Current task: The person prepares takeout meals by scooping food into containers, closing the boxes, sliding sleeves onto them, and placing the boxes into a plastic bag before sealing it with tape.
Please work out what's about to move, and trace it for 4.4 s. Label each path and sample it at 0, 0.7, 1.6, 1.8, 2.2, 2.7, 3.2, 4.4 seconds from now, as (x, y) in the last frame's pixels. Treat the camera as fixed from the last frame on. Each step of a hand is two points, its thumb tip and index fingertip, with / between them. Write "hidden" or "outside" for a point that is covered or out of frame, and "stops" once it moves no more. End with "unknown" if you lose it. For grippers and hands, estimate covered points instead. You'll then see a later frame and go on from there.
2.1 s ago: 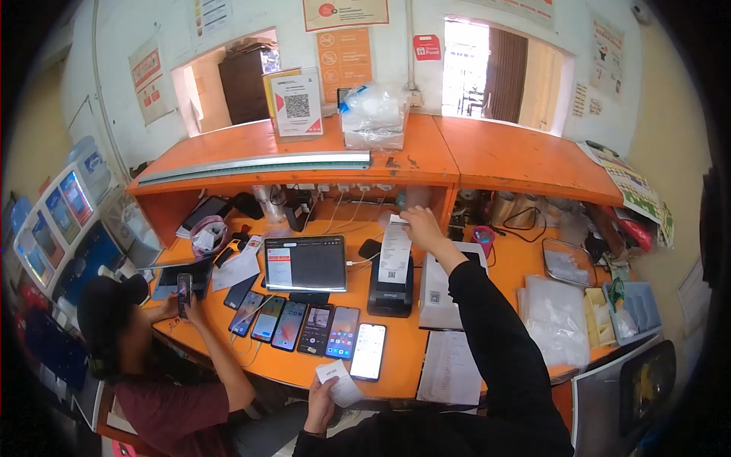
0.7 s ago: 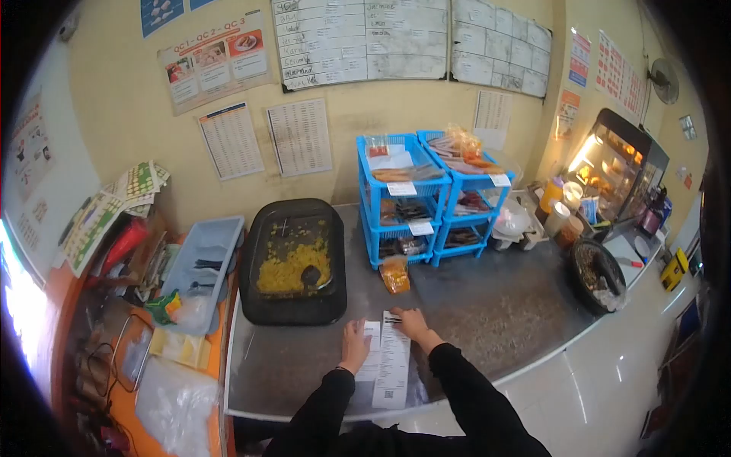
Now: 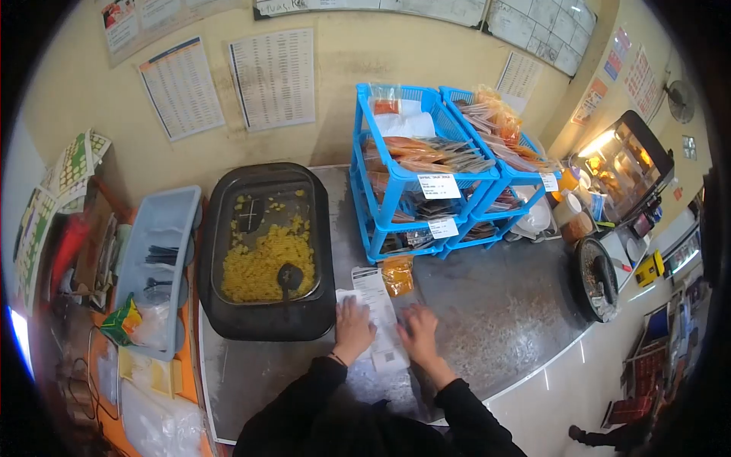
short white order slip: (346, 306) (358, 316) (349, 310) stops
left hand: (372, 324)/(366, 307) (369, 310)/(371, 292) (361, 311)/(359, 293) (361, 327)/(359, 309) (356, 332)/(357, 314) (520, 446)/(532, 434) (560, 453)/(574, 444) (511, 454)/(501, 452)
right hand: (397, 328)/(402, 311) (400, 338)/(402, 323) (443, 353)/(454, 337) (466, 370)/(477, 358) (479, 401)/(489, 391) (518, 456)/(528, 450) outside (545, 432)/(541, 428)

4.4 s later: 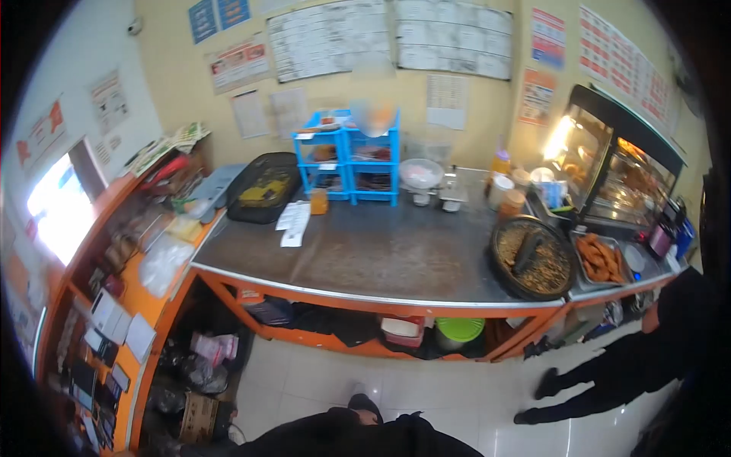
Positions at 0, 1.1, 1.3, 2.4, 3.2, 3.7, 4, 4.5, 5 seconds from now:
large orange and blue takeout box: hidden hidden hidden (569, 326) (587, 326) (600, 326) (595, 338) (572, 386) (515, 388)
small white takeout box: hidden hidden hidden hidden hidden hidden hidden (546, 337) (495, 336)
left hand: (378, 426)/(375, 422) (543, 368)/(538, 371) (569, 322)/(566, 326) (551, 324)/(546, 325) (556, 325)/(552, 324) (587, 339)/(582, 339) unknown
right hand: (426, 418)/(429, 417) (560, 393)/(559, 393) (570, 363)/(570, 363) (565, 326)/(561, 327) (553, 327)/(552, 326) (601, 316)/(598, 315) unknown

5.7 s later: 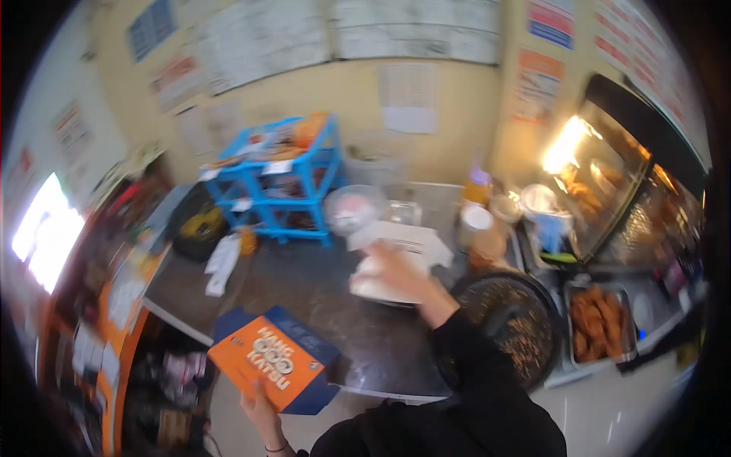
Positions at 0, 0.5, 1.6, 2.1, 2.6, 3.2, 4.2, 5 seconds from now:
large orange and blue takeout box: (272, 360) (248, 307) (254, 317) (282, 298) (295, 304) stops
small white takeout box: (394, 268) (404, 273) (387, 331) stops
black mesh food cover: (198, 223) (198, 223) (198, 223) (198, 223) (198, 223) (198, 223) (195, 214) (208, 145)
left hand: (255, 383)/(251, 375) (231, 323)/(232, 311) (241, 304)/(241, 298) (253, 300)/(251, 294) (278, 304)/(276, 296) (175, 266)/(175, 266) (161, 238)/(167, 237) (168, 133)/(175, 132)
right hand: (359, 283)/(360, 249) (309, 306)/(305, 277) (419, 308)/(419, 299) (303, 322)/(313, 310) (309, 320)/(330, 305) (188, 287)/(191, 278) (190, 235)/(201, 237) (184, 245)/(190, 243)

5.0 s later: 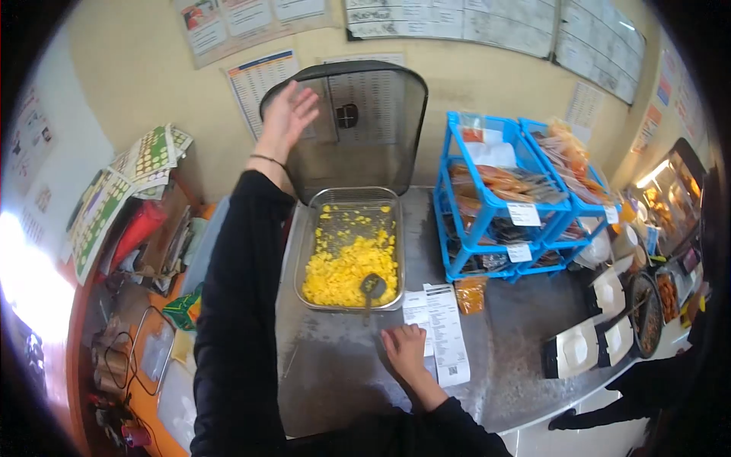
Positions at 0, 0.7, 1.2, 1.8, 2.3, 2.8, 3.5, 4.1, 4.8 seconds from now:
small dark scoop: (372, 287) (318, 287) (319, 285) (317, 289) (347, 271) (572, 365) (580, 338) (584, 340) (317, 281)
left hand: (291, 88)/(300, 90) (281, 286)/(287, 274) (283, 287)/(286, 278) (281, 289)/(283, 278) (288, 299)/(287, 288) (489, 405)/(492, 389) (553, 369)/(544, 349) (522, 371)/(515, 353) (310, 308)/(305, 295)
right hand: (381, 337)/(389, 330) (333, 299)/(328, 291) (330, 295)/(329, 292) (327, 285)/(327, 290) (365, 281)/(362, 286) (579, 384)/(574, 379) (590, 360)/(590, 347) (584, 368)/(584, 357) (323, 302)/(325, 297)

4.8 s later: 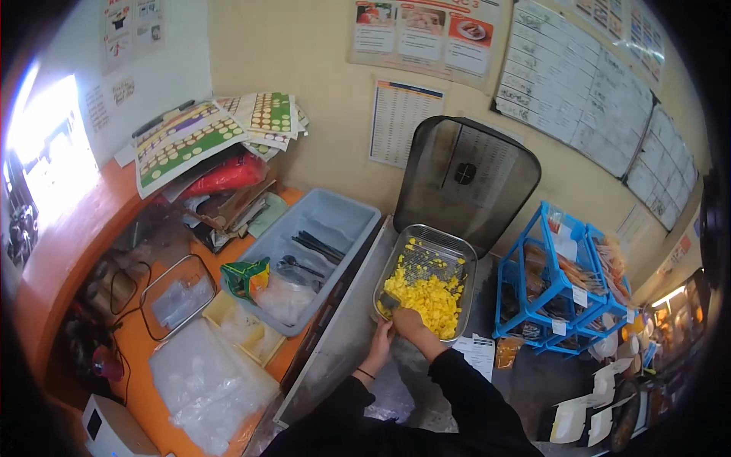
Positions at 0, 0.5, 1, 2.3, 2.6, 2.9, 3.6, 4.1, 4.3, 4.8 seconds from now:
small dark scoop: (389, 300) (392, 306) (408, 298) (600, 428) (605, 417) (602, 419) (557, 387) (404, 294) (415, 302) (399, 302)
left hand: (390, 321)/(381, 309) (385, 323)/(380, 312) (382, 326)/(379, 316) (592, 426)/(580, 429) (588, 424)/(583, 426) (585, 427)/(580, 427) (488, 419)/(493, 413) (440, 195)/(440, 174) (467, 142)/(472, 114) (471, 153)/(478, 136)
right hand: (394, 320)/(396, 316) (411, 308)/(406, 310) (424, 308)/(420, 308) (597, 446)/(600, 434) (602, 433)/(605, 425) (597, 436)/(600, 429) (564, 405)/(560, 404) (415, 308)/(415, 307) (425, 313)/(427, 314) (405, 316)/(403, 314)

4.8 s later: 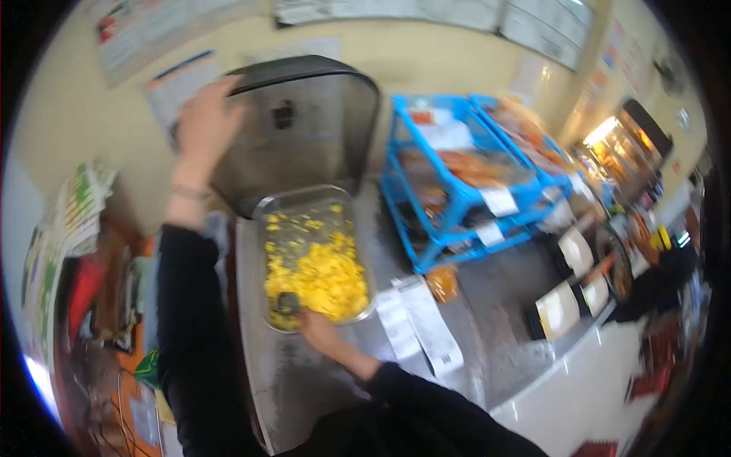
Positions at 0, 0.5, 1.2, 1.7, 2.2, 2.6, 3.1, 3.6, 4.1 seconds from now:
black mesh food cover: (286, 135) (306, 259) (314, 276) stops
brown sauce packets: hidden hidden hidden (557, 166) (578, 170) (580, 318) (563, 351) (540, 358) (570, 348)
left hand: (237, 105)/(236, 77) (271, 349)/(281, 304) (334, 387)/(327, 371) (477, 390)/(467, 389) (460, 396)/(451, 391) (536, 362)/(533, 355) (553, 356)/(553, 349) (535, 359)/(534, 355) (567, 350)/(567, 345)
right hand: (301, 318)/(300, 314) (405, 410)/(403, 393) (573, 268)/(578, 262) (562, 170)/(562, 169) (590, 165)/(588, 159) (586, 307)/(583, 303) (572, 351)/(573, 346) (574, 300)/(572, 298) (577, 350)/(574, 341)

